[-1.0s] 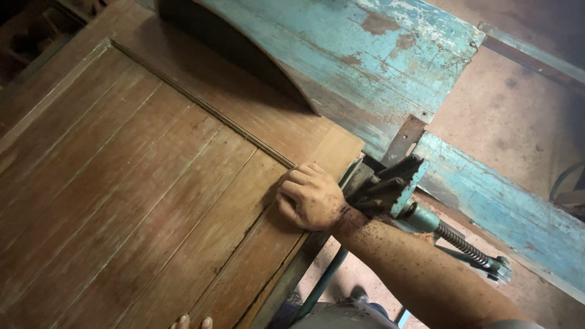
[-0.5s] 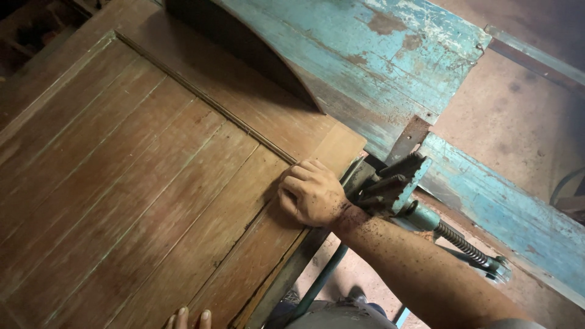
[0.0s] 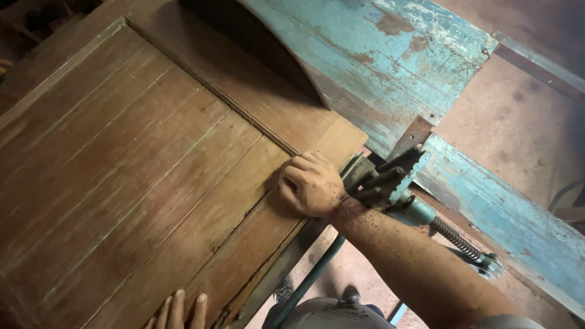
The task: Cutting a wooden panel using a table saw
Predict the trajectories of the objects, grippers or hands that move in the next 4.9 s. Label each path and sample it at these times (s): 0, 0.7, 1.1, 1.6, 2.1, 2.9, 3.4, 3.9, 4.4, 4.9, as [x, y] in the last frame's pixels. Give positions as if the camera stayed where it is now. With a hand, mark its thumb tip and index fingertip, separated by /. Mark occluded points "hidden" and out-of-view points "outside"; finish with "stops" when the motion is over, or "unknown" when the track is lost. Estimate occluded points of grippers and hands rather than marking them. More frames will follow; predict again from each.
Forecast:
right hand: [281, 177]/[285, 181] [280, 177]/[283, 179] [279, 176]/[284, 176] [279, 174]/[283, 175] [275, 172]/[280, 173] [273, 170]/[277, 171] [272, 168]/[275, 169] [270, 167]/[272, 167] [269, 165]/[271, 167] [266, 164]/[269, 165]

